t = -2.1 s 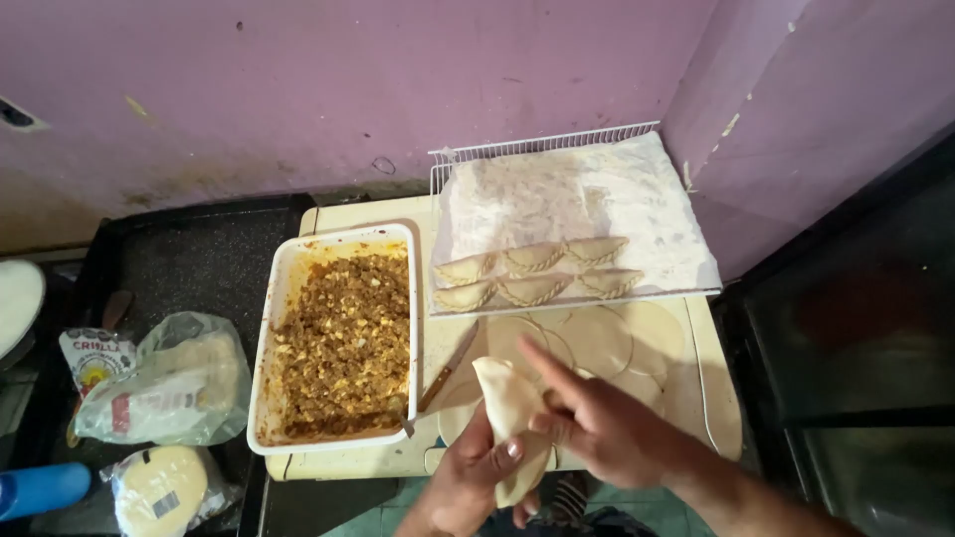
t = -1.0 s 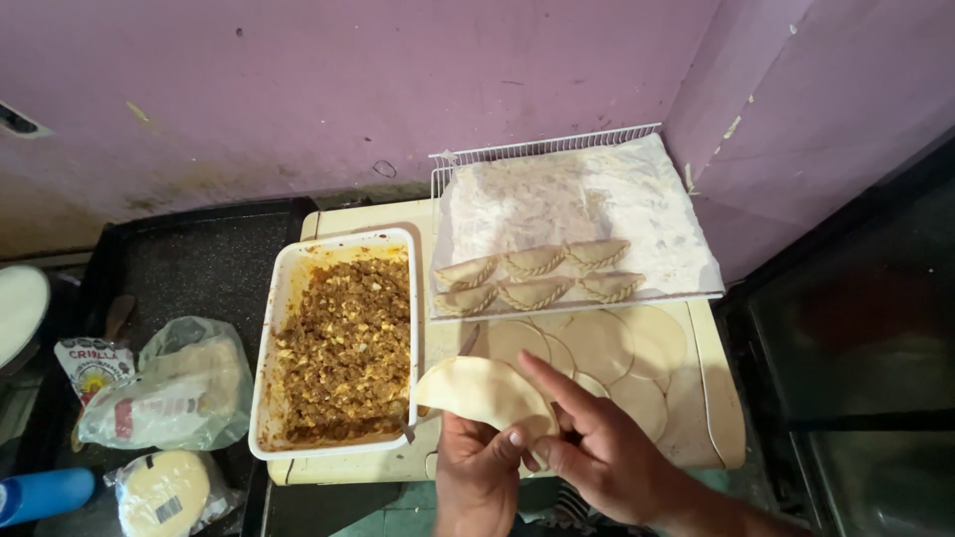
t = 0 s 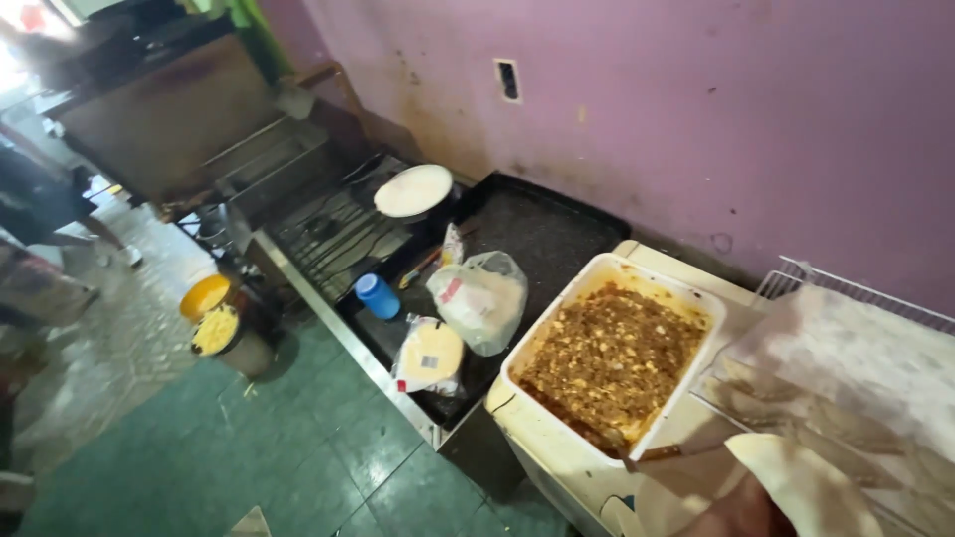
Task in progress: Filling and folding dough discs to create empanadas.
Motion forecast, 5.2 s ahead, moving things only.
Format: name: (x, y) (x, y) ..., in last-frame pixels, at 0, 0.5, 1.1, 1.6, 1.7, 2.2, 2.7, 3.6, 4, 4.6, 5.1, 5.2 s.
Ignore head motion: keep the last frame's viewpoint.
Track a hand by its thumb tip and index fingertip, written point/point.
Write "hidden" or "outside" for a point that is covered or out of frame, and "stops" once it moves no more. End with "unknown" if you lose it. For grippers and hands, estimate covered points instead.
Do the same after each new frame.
folded empanada: (801, 494) (792, 500) (818, 520) (834, 535) outside outside outside (764, 468) (761, 455) outside outside outside

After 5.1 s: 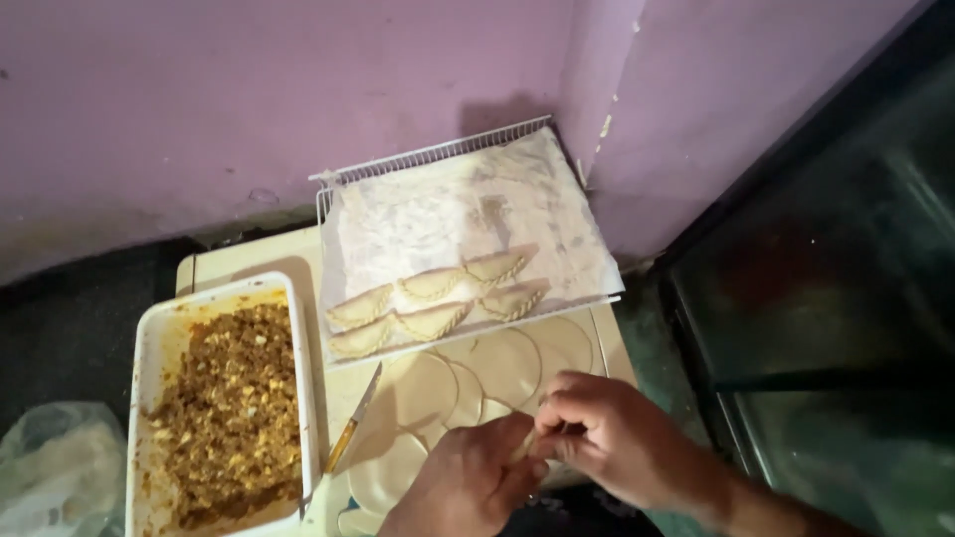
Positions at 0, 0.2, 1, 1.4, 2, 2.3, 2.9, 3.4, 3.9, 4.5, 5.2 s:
folded empanada: (534, 450) (545, 401) (567, 295) stops
round dough disc: (386, 471) (386, 471) (386, 471) (386, 471) (416, 480) (399, 473) outside outside outside (150, 530) outside
metal spoon: (295, 504) (295, 504) (295, 504) (295, 504) (295, 504) (295, 504) (313, 475) (326, 454) (284, 484) (221, 510) (264, 497)
left hand: (543, 464)/(536, 449) (545, 464)/(537, 455) (468, 425)/(450, 397) (405, 497)/(387, 476) outside/(369, 520) outside outside/(173, 529) outside outside (98, 518)/(153, 472) outside
right hand: (528, 449)/(545, 444) (531, 455)/(569, 432) (577, 287)/(578, 282) (593, 274)/(592, 255) (438, 459)/(424, 417) (417, 442)/(427, 446) (285, 476)/(289, 479) (312, 451)/(335, 448) (278, 482)/(283, 486) outside (257, 491)/(254, 503)

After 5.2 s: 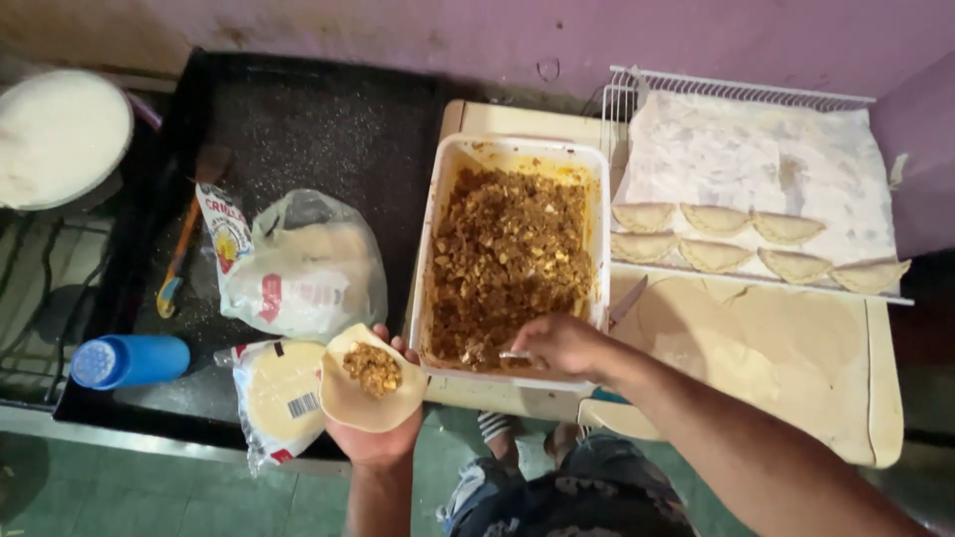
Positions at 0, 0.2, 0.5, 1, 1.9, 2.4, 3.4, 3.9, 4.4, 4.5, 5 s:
round dough disc: (372, 379) (381, 378) (459, 350) (483, 340) (436, 356) (524, 337) (864, 441) (954, 477) (930, 495) (933, 501) outside
metal spoon: (512, 355) (512, 348) (476, 334) (507, 331) (569, 344) (583, 344) (618, 345) stops
left hand: (320, 373)/(369, 332) (335, 388)/(368, 334) (404, 334)/(466, 296) (431, 315)/(492, 286) (374, 336)/(444, 301) (573, 376)/(508, 318) (867, 454)/(820, 414) outside/(918, 447) (927, 527)/(845, 471) (921, 526)/(835, 471) outside/(855, 504)
right hand: (527, 345)/(514, 356) (536, 346)/(526, 355) (505, 367)/(493, 341) (543, 375)/(518, 345) (597, 345)/(591, 357) (582, 372)/(593, 376) (932, 504)/(871, 486) (944, 496)/(893, 482) outside/(943, 504) outside (927, 493)/outside

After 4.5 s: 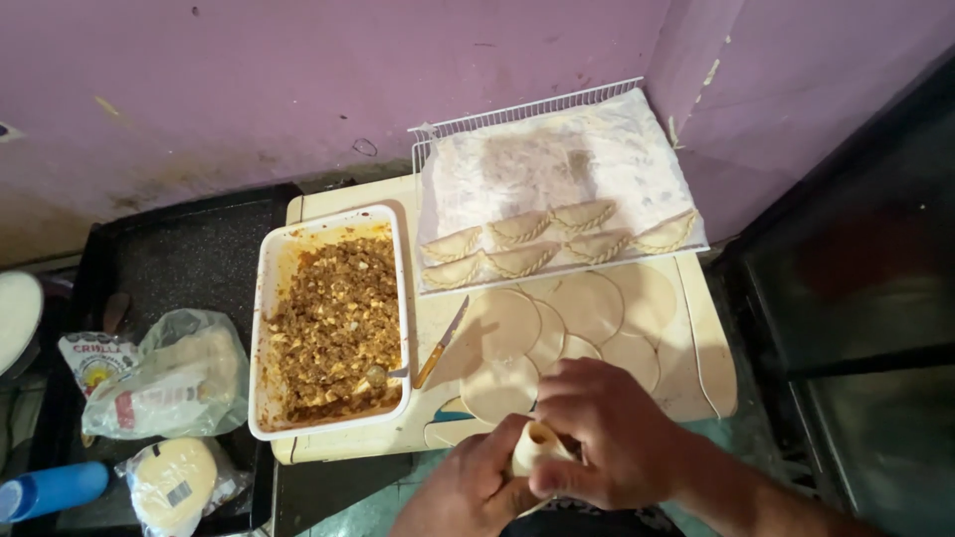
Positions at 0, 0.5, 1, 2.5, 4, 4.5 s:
round dough disc: (540, 452) (552, 492) (508, 394) (497, 387) (513, 408) (516, 414)
left hand: (557, 477)/(540, 443) (560, 498)/(566, 469) (533, 424)/(524, 373) (553, 455)/(514, 364) (547, 462)/(530, 384) (552, 468)/(535, 394)
right hand: (536, 488)/(578, 446) (524, 447)/(584, 457) (545, 444)/(535, 349) (572, 473)/(565, 447) (554, 465)/(559, 458) (552, 459)/(557, 455)

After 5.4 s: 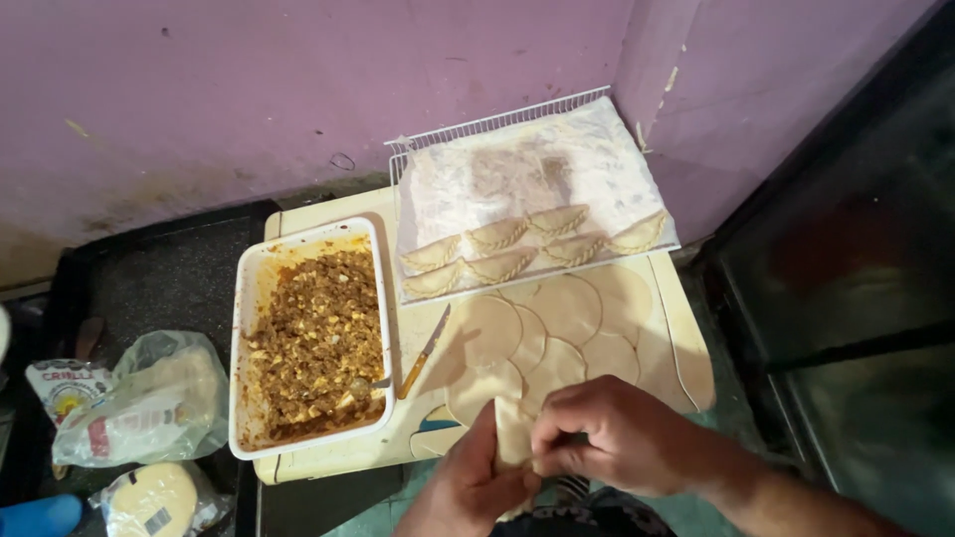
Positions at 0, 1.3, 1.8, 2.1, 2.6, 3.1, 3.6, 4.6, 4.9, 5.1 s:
round dough disc: (512, 440) (428, 414) (498, 386) (581, 306) (615, 228) (619, 217) stops
round dough disc: (486, 330) (486, 330) (486, 330) (486, 330) (486, 330) (474, 326) (455, 339) outside outside outside
metal spoon: (378, 385) (378, 385) (378, 385) (378, 385) (378, 385) (378, 385) (378, 385) (382, 373) (358, 410) (345, 410)
left hand: (536, 476)/(551, 431) (465, 428)/(461, 434) (515, 415)/(528, 405) (563, 328)/(512, 297) unknown
right hand: (531, 472)/(544, 463) (457, 437)/(465, 423) (504, 388)/(517, 384) (581, 298)/(576, 293) (621, 216)/(629, 208) (506, 331)/(517, 316) (520, 309)/(529, 313) (401, 387)/(401, 387) (354, 413)/(359, 414) (343, 414)/(348, 425)

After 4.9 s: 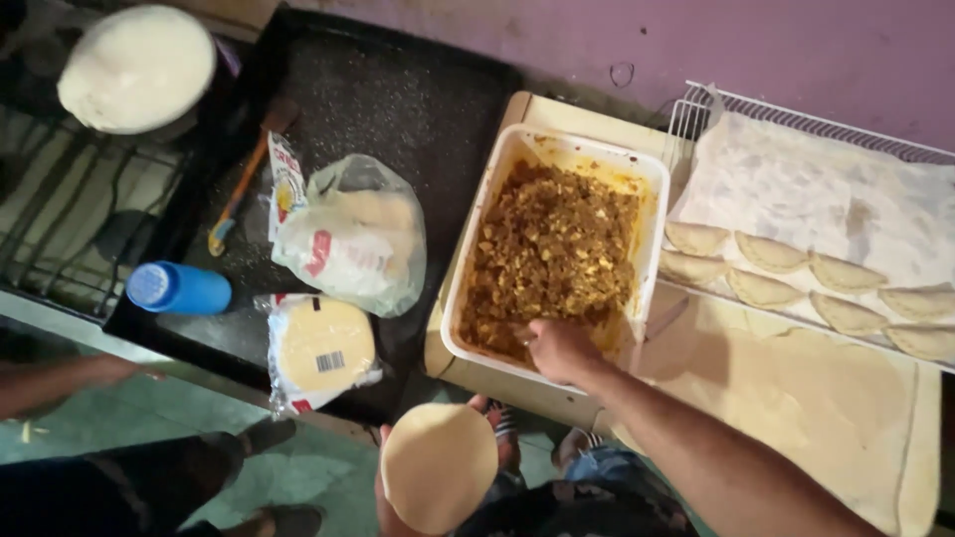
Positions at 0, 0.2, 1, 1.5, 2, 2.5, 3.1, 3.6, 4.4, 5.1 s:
round dough disc: (439, 465) (416, 451) (538, 302) (423, 344) (384, 379) (473, 333) (453, 346) (485, 348) (763, 392) outside
metal spoon: (525, 334) (519, 330) (562, 319) (546, 317) (523, 342) (498, 326) (586, 317) (582, 354) stops
left hand: (375, 415)/(470, 393) (352, 420)/(439, 386) (476, 270)/(521, 249) (363, 322)/(407, 297) (322, 362)/(366, 327) (414, 305)/(458, 276) (395, 312)/(467, 278) (418, 333)/(470, 292) (661, 390)/(650, 345) (873, 530)/(826, 452)
right hand: (536, 341)/(531, 341) (526, 336)/(526, 349) (586, 351)/(581, 354) (582, 344)/(565, 332) (540, 335)/(533, 348) (526, 370)/(509, 340) (611, 351)/(597, 338) (552, 402)/(568, 385) (625, 453)/(670, 420) outside

